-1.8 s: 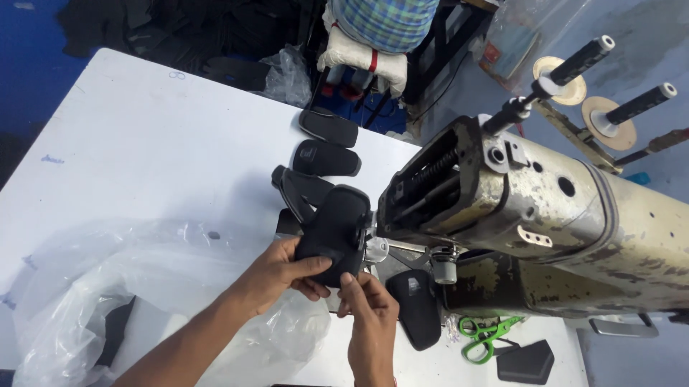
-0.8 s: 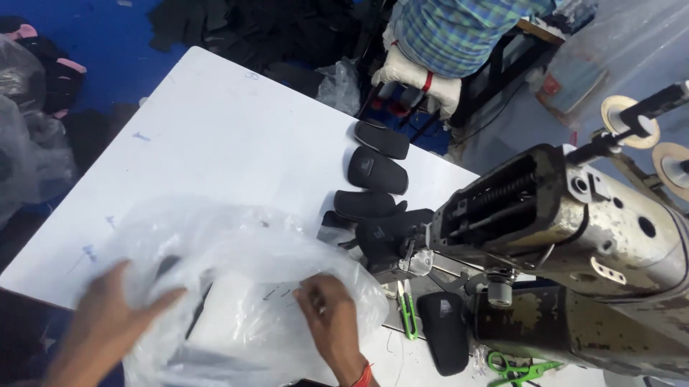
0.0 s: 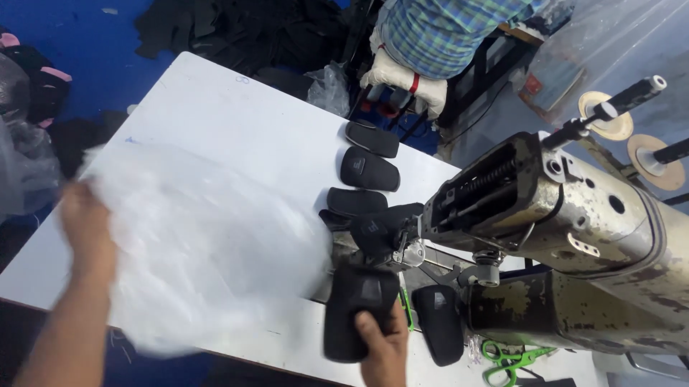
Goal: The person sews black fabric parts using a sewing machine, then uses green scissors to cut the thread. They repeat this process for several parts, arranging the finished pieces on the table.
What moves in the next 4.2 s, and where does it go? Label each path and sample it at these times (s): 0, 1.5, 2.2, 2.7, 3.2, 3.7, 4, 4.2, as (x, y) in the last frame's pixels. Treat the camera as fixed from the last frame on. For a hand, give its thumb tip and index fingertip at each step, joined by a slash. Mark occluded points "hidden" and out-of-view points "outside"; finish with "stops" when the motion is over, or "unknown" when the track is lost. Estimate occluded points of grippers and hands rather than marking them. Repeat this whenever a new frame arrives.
clear plastic bag: (205, 247) (314, 215) stops
black fabric piece with logo: (358, 312) (376, 290) (387, 258) (378, 241) (378, 213) (357, 230) (366, 261) (370, 258)
left hand: (99, 183)/(102, 181) (380, 271)/(381, 264) (400, 225)/(390, 233) (401, 212)/(395, 209) (392, 189)/(388, 185) (352, 221)/(348, 219) (362, 275)/(361, 277) (367, 271)/(366, 275)
right hand: (356, 319)/(368, 287) (402, 306)/(392, 298) (404, 276)/(393, 277) (388, 262)/(373, 266) (389, 246)/(374, 252) (397, 252)/(381, 260) (402, 263)/(392, 261) (399, 273)/(392, 266)

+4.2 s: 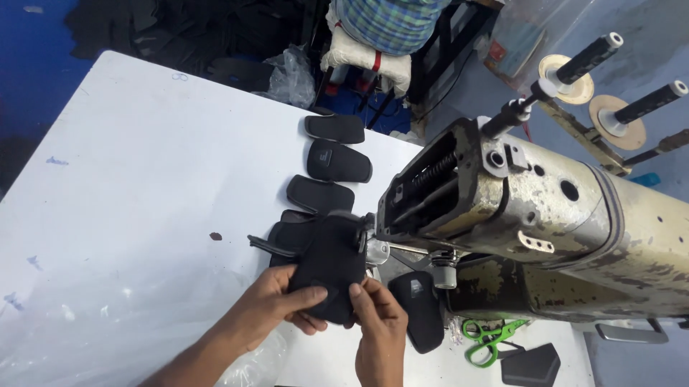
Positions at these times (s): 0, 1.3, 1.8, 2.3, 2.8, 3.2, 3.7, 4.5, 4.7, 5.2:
black fabric piece with logo: (329, 269) (340, 222) stops
black fabric piece with grey lining: (418, 311) (426, 301) (385, 318) (376, 344) (363, 375) (352, 377) (375, 353) outside (349, 368) (357, 362)
left hand: (320, 289)/(325, 289) (301, 259)/(301, 266) outside/(351, 319) outside/(371, 323) (356, 358)/(381, 340) (327, 336)/(340, 375) outside/(383, 356) outside outside/(357, 362) outside
right hand: (360, 285)/(353, 276) (422, 322)/(450, 310) (399, 348)/(408, 340) outside/(359, 359) (407, 340)/(386, 348) (415, 320)/(396, 320) (434, 296)/(411, 296) (322, 312)/(317, 321) (357, 299)/(350, 296) (396, 330)/(403, 312)

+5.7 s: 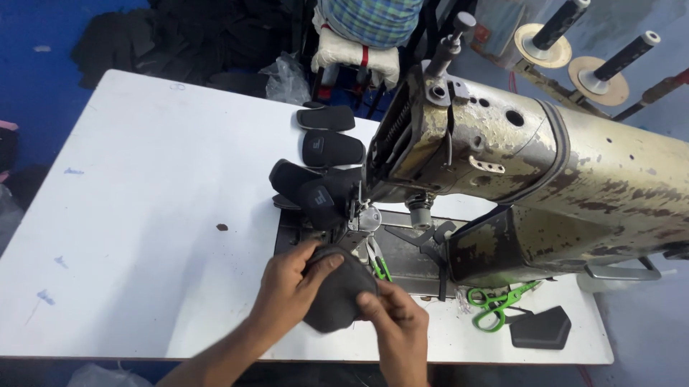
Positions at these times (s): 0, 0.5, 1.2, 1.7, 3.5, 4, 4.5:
black fabric piece with grey lining: (336, 288) (319, 257) (316, 219) (305, 222) (325, 191) (262, 215) (236, 248)
left hand: (337, 259)/(334, 261) (333, 213)/(321, 227) (351, 172)/(339, 183) (328, 181)/(310, 193) (336, 169)/(321, 158) (265, 191)/(253, 183) (234, 220)/(225, 211)
right hand: (365, 296)/(364, 285) (360, 250)/(350, 272) (347, 229)/(337, 244) (350, 226)/(339, 225) unknown

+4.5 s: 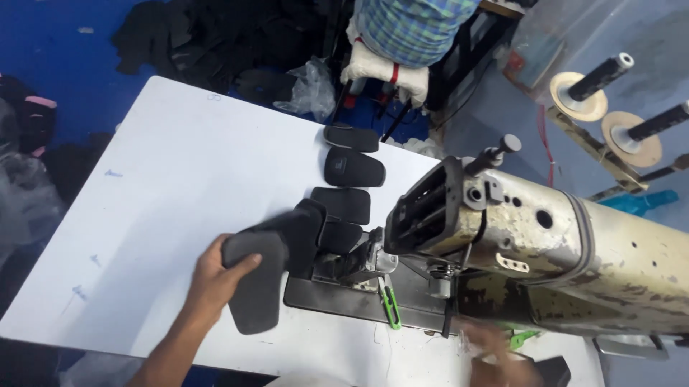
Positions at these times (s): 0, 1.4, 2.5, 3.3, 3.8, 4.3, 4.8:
black fabric piece with logo: (291, 231) (291, 231) (293, 281) (306, 302) (314, 311) (310, 311) (313, 316)
black fabric piece with grey lining: (255, 281) (273, 339) (268, 356) (265, 361) (263, 364) (262, 351) (261, 337)
green thread snips: (389, 303) (327, 309) (298, 316) (316, 313) (311, 319) (309, 325) (309, 330)
left hand: (256, 254)/(248, 242) (294, 300)/(302, 293) (299, 314)/(306, 264) (308, 312)/(316, 278) (301, 322)/(319, 288) (297, 323)/(317, 285) (301, 334)/(320, 290)
right hand: (435, 356)/(439, 341) (334, 322)/(338, 317) (315, 325)/(317, 331) (328, 322)/(332, 334) (329, 327)/(324, 341) (321, 333)/(322, 349) (316, 337)/(319, 351)

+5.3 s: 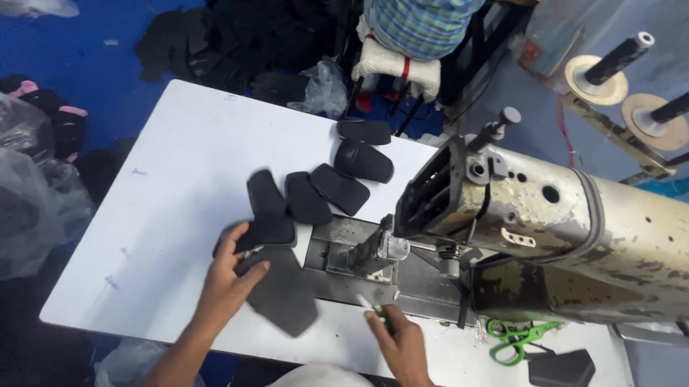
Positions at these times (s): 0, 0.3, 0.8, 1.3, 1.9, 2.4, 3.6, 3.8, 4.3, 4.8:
black fabric piece with logo: (256, 234) (251, 250) (320, 273) (318, 272) (351, 248) (354, 249) (361, 227) stops
black fabric piece with grey lining: (280, 290) (326, 308) (326, 308) (326, 308) (318, 313) (425, 372) (369, 341) (387, 341) (389, 341) (360, 336)
green thread snips: (376, 311) (396, 301) (403, 307) stops
green scissors: (516, 339) (516, 339) (516, 339) (516, 339) (516, 339) (516, 339) (516, 339) (516, 339) (521, 331) (495, 331)
left hand: (268, 266)/(250, 226) (266, 273)/(236, 242) (319, 328)/(308, 276) (313, 271)/(318, 272) (350, 246)/(354, 250) (351, 245)/(352, 252) (356, 259)/(344, 252) (373, 332)/(373, 307) (349, 336)/(352, 319) (331, 323)/(337, 309)
right hand: (368, 320)/(372, 322) (389, 303)/(407, 295) (330, 290)/(326, 281) (343, 277)/(339, 281) (326, 313)/(342, 304) (463, 369)/(443, 361) (380, 335)/(375, 333) (395, 338)/(390, 325) (497, 328)/(503, 361) unknown

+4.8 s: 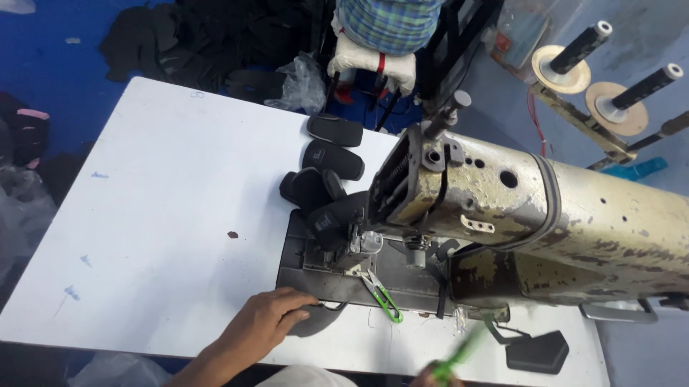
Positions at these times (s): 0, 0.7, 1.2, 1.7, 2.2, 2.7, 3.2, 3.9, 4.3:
black fabric piece with grey lining: (315, 319) (296, 308) (333, 334) (350, 325) (325, 291) (304, 323) (309, 313) (320, 307) (318, 315)
green scissors: (476, 317) (435, 319) stops
left hand: (308, 314)/(315, 301) (284, 291)/(281, 280) (331, 304)/(321, 277) (335, 296)/(321, 260) (316, 306)/(328, 287) (285, 306)/(320, 312) (298, 337)/(323, 313) (314, 323)/(329, 305) (321, 346)/(335, 316)

